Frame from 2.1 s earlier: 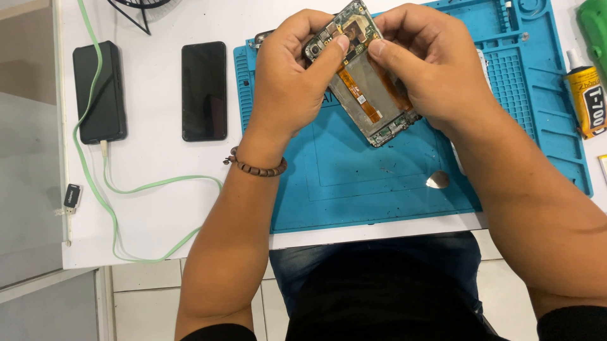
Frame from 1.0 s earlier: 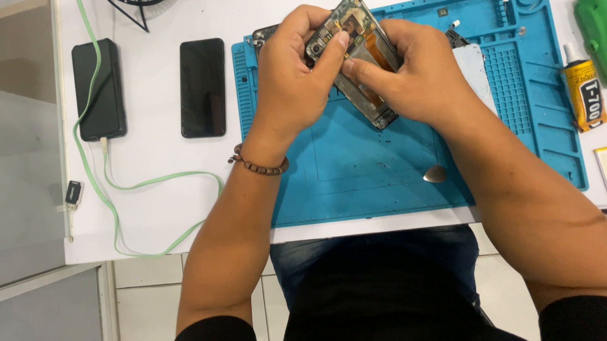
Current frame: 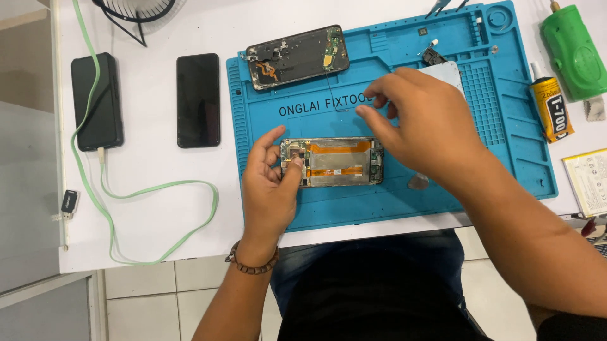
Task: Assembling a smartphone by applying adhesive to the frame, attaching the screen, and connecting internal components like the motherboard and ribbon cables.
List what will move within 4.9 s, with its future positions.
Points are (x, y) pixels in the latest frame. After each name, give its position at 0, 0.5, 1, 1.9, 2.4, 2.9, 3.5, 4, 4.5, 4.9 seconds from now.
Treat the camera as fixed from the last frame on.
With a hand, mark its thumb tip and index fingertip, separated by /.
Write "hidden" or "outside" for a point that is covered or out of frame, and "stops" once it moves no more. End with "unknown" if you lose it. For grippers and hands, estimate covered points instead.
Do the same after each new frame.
open phone frame with orange ribbon cables: (332, 162) (332, 165) (330, 167) (318, 170) stops
thin black antenna cable: (337, 100) (335, 114) (332, 129) (341, 159) stops
left hand: (298, 159)/(286, 129) (300, 163)/(293, 138) (299, 164)/(294, 145) (290, 161)/(295, 148) (291, 162)/(295, 149) (292, 162)/(297, 149) (293, 163)/(297, 154) (293, 163)/(296, 153) (292, 168)/(295, 160) (292, 165)/(294, 158)
right hand: (363, 111)/(370, 100) (337, 89)/(343, 92) (352, 137)/(351, 131) (354, 159)/(351, 157) (352, 160)/(354, 158) (351, 160)/(353, 158) (351, 162)/(353, 159) (352, 162)/(353, 161) (347, 165)/(349, 162) (349, 165)/(352, 155)

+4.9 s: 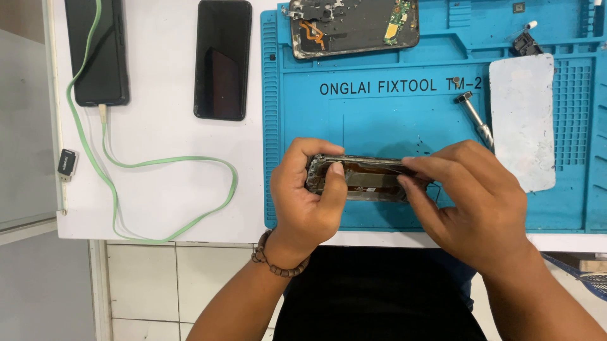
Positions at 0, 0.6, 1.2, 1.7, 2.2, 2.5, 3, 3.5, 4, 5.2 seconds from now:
open phone frame with orange ribbon cables: (364, 178) (389, 197) (384, 204) (389, 200) (379, 188) (379, 186) (384, 176) (355, 145) (344, 131) (371, 131)
left hand: (336, 164)/(339, 156) (365, 184)/(364, 171) (349, 184)/(353, 177) (346, 182)/(352, 169) (345, 173)/(350, 167) (341, 172)/(348, 165) (394, 218)/(368, 150) (353, 172)/(351, 118) (343, 158)/(339, 108) (389, 30)/(374, 27)
right hand: (404, 174)/(411, 162) (390, 178)/(385, 173) (417, 188)/(407, 167) (431, 177)/(417, 147) (423, 195)/(416, 136) (422, 189)/(424, 130) (420, 174)/(431, 121) (427, 178)/(467, 116) (414, 201)/(417, 181) (401, 209)/(406, 196)

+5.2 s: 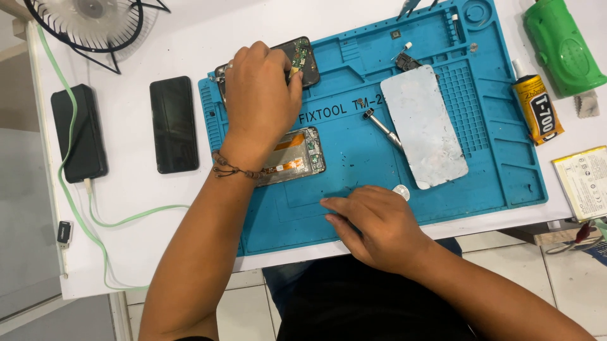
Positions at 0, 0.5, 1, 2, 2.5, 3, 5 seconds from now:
small green circuit board: (299, 58) (298, 57) (319, 91) (371, 171) (374, 172) (374, 170) (364, 167)
screen protector pack with white back and printed front: (424, 127) (424, 127) (424, 127) (464, 93) (502, 75) outside hidden
left hand: (297, 72)/(285, 73) (302, 63)/(287, 61) (288, 52)/(284, 61) (379, 174)/(369, 163) (366, 152)/(360, 114) (370, 190)/(371, 168) (346, 168)/(346, 156)
right hand: (327, 217)/(325, 205) (326, 216)/(325, 204) (327, 217)/(325, 205) (517, 116)/(516, 105) (580, 117)/(596, 85) outside (495, 278)/(509, 305)

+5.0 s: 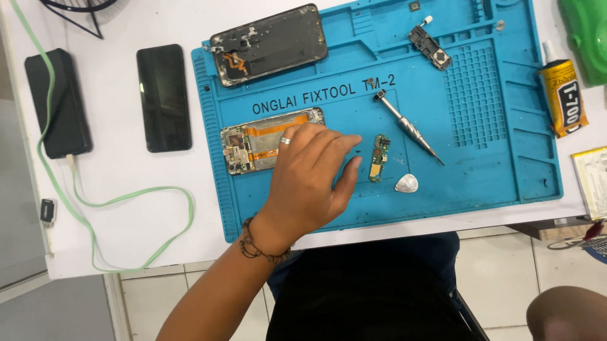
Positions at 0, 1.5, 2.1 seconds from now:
small green circuit board: (378, 157) (389, 157) (528, 164)
left hand: (358, 157)/(359, 143) (379, 119)/(385, 118) (489, 144)/(494, 147)
right hand: (526, 288)/(539, 317) (396, 169)/(396, 159) (497, 172)/(506, 165)

